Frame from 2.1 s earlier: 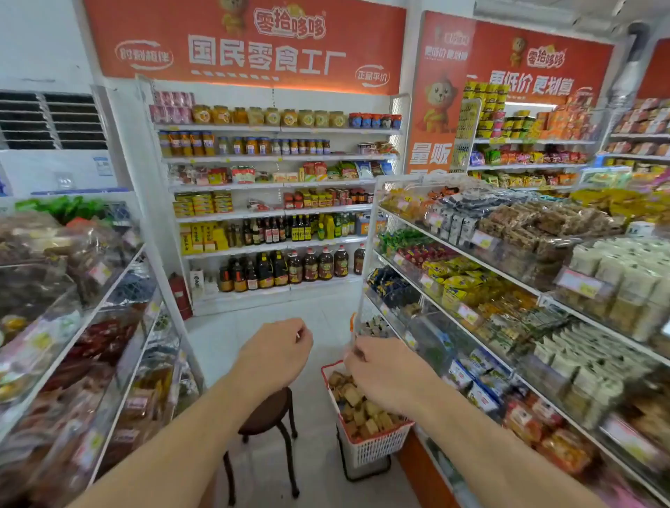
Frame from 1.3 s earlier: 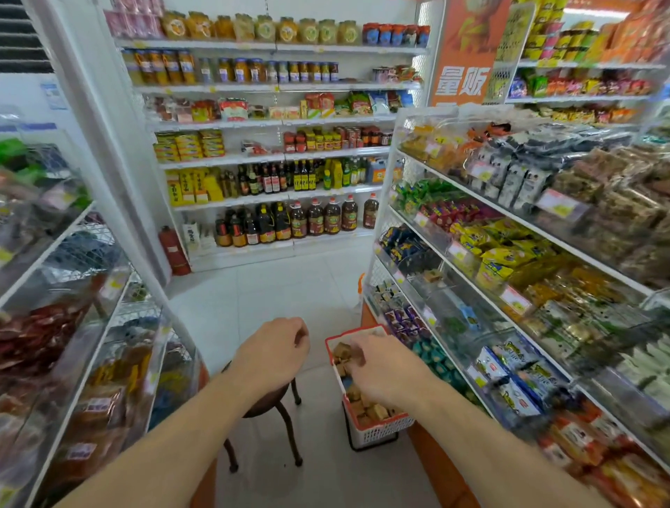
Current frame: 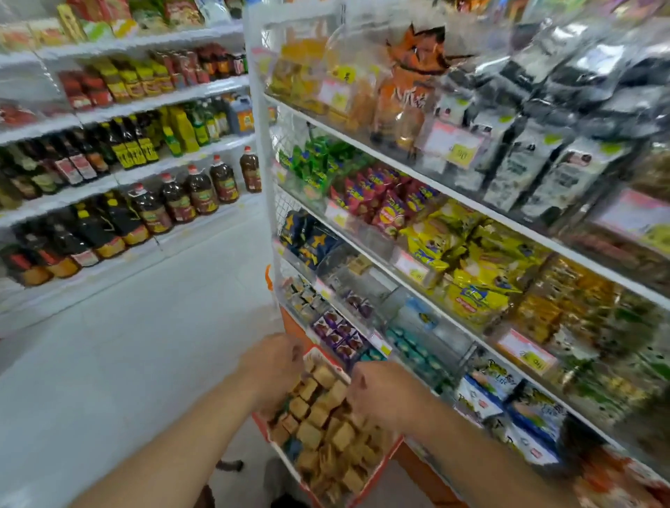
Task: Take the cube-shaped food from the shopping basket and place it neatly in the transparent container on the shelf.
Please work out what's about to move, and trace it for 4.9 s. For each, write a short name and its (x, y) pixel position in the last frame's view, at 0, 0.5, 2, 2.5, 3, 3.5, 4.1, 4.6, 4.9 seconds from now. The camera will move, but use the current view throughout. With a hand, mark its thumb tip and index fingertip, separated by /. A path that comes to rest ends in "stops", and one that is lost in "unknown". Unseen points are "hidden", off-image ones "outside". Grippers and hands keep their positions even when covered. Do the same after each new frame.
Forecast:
tan wrapped cube snack: hidden hidden hidden hidden (363, 440) (363, 440) (354, 418) (301, 371) (291, 358)
left hand: (293, 357)/(299, 359) (331, 318)/(334, 324) (278, 404)/(291, 399) (279, 379)/(296, 366) (282, 385)/(301, 366) (310, 384)/(333, 370) (310, 389)/(323, 373) (298, 354)/(305, 373) (278, 357)/(292, 345)
right hand: (357, 385)/(362, 398) (366, 354)/(363, 369) (293, 439)/(294, 437) (327, 445)/(358, 440) (340, 455)/(369, 446) (346, 441)/(366, 425) (344, 420)/(353, 415) (290, 379)/(301, 364) (278, 378)/(295, 354)

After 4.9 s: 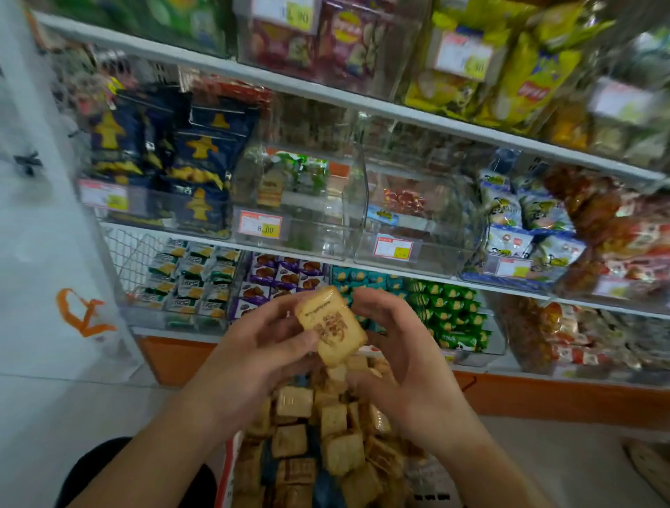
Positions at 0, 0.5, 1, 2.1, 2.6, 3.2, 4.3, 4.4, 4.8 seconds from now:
tan wrapped cube snack: (331, 326) (330, 291) (310, 175) (273, 181) stops
tan wrapped cube snack: (270, 190) (270, 190) (270, 190) (270, 190) (304, 196) (307, 202) (303, 185) stops
left hand: (313, 338)/(318, 303) (319, 292)/(313, 275) (277, 200)/(277, 207) (273, 220)/(269, 223) (272, 218)/(269, 220) (272, 219)/(269, 222) (274, 221)/(268, 220) (274, 220)/(268, 221) (273, 230)/(272, 210)
right hand: (344, 373)/(353, 301) (307, 319)/(334, 259) (292, 191)/(314, 167) (282, 180)/(275, 172) (314, 187)/(301, 174) (310, 202)/(301, 187) (312, 193)/(315, 172) (316, 192)/(321, 172) (336, 233)/(333, 211)

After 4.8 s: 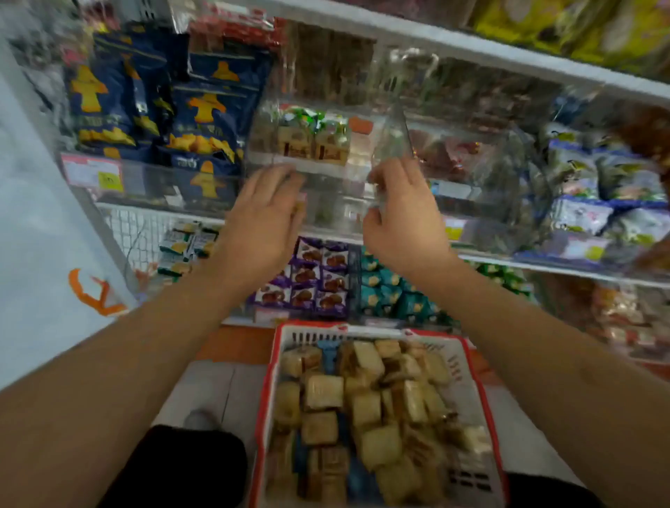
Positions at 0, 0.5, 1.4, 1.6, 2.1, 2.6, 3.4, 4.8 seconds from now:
tan wrapped cube snack: (363, 359) (363, 357) (421, 356) (436, 358) (403, 196) (363, 168) (365, 155) (365, 153)
left hand: (298, 208)/(295, 182) (292, 404)/(266, 347) (395, 350)/(395, 337) (402, 348)/(400, 323) (404, 216)/(385, 193) (361, 161)/(349, 162) (365, 159)/(352, 158) (316, 393)/(281, 348)
right hand: (377, 210)/(372, 183) (353, 358)/(379, 350) (429, 304)/(394, 343) (448, 324)/(427, 313) (387, 230)/(413, 216) (396, 185)/(409, 142) (398, 187)/(410, 150) (365, 374)/(376, 352)

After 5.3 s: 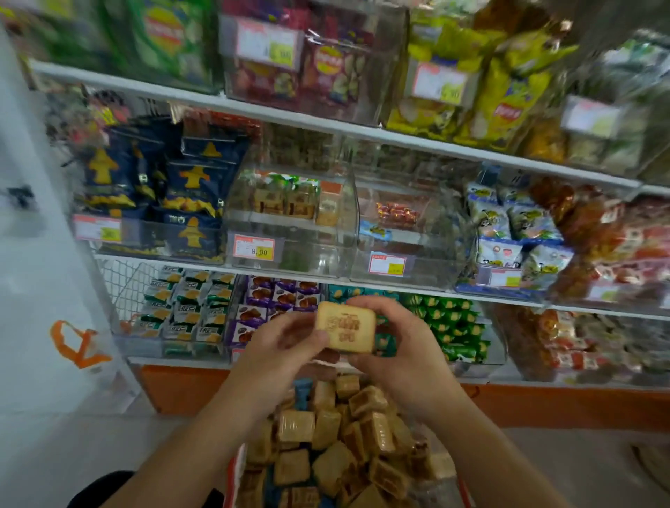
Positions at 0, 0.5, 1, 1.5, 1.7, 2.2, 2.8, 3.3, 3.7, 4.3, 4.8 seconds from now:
tan wrapped cube snack: (345, 327) (291, 292) (287, 212) (270, 213) stops
tan wrapped cube snack: (296, 425) (296, 425) (296, 425) (296, 425) (296, 425) (296, 425) (286, 427) (306, 366) (318, 337) (323, 313) (298, 212)
left hand: (324, 336)/(325, 321) (307, 252)/(299, 262) (251, 262)/(273, 234) (242, 271)/(269, 238) (243, 280)/(267, 240) (254, 340)/(261, 293) (252, 439)/(242, 393) (266, 363)/(272, 365) (293, 341)/(307, 330) (314, 310)/(314, 289) (255, 266)/(270, 240)
right hand: (347, 357)/(349, 305) (304, 313)/(282, 244) (286, 216)/(294, 203) (277, 218)/(298, 193) (277, 217)/(291, 212) (311, 331)/(303, 320) (291, 447)/(288, 406) (309, 392)/(316, 352) (311, 386)/(339, 342) (333, 338)/(329, 280) (303, 224)/(313, 199)

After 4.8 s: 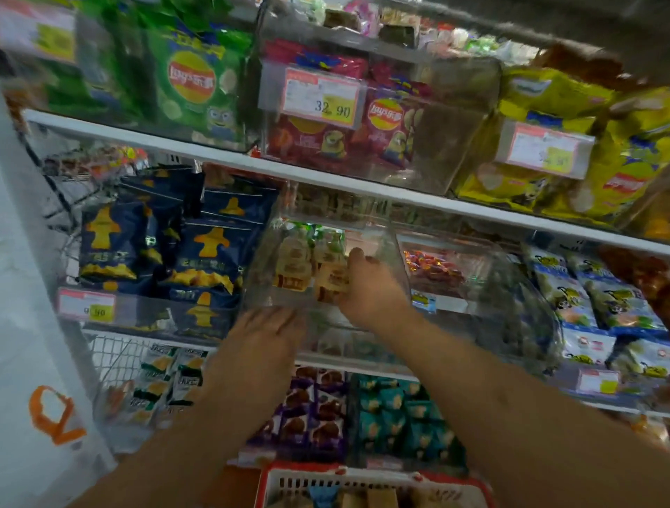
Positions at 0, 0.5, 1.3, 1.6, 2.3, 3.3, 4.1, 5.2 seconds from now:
tan wrapped cube snack: outside outside outside outside outside outside (361, 290) (364, 300)
left hand: (278, 356)/(299, 320) (284, 348)/(303, 319) (302, 412)/(320, 348) outside outside outside (396, 312)/(372, 300) (369, 299)/(367, 296)
right hand: (340, 298)/(352, 266) (334, 287)/(338, 263) (359, 401)/(353, 400) outside outside outside (425, 329)/(430, 296) (414, 357)/(415, 339)

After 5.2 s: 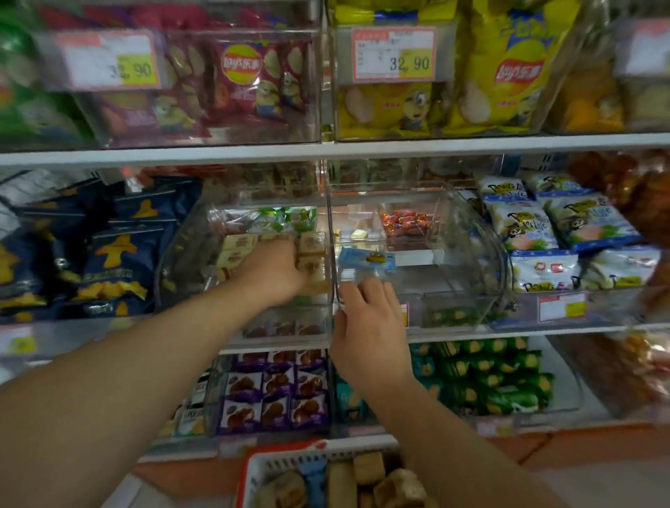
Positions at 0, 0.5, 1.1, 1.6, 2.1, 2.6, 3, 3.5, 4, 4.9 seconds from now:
tan wrapped cube snack: hidden hidden outside outside outside (260, 433) (230, 257) (229, 281) stops
left hand: (301, 272)/(300, 269) outside/(276, 483) outside outside/(270, 506) outside (290, 501)/(250, 422) (197, 349)/(181, 290) (214, 394)/(203, 324) (201, 401)/(181, 323) unknown
right hand: (347, 321)/(344, 302) outside/(379, 458) outside/(417, 500) outside/(370, 501) outside/(361, 486) (228, 477)/(249, 381) (219, 278)/(233, 249) (233, 283)/(252, 252) (235, 310)/(235, 296) outside

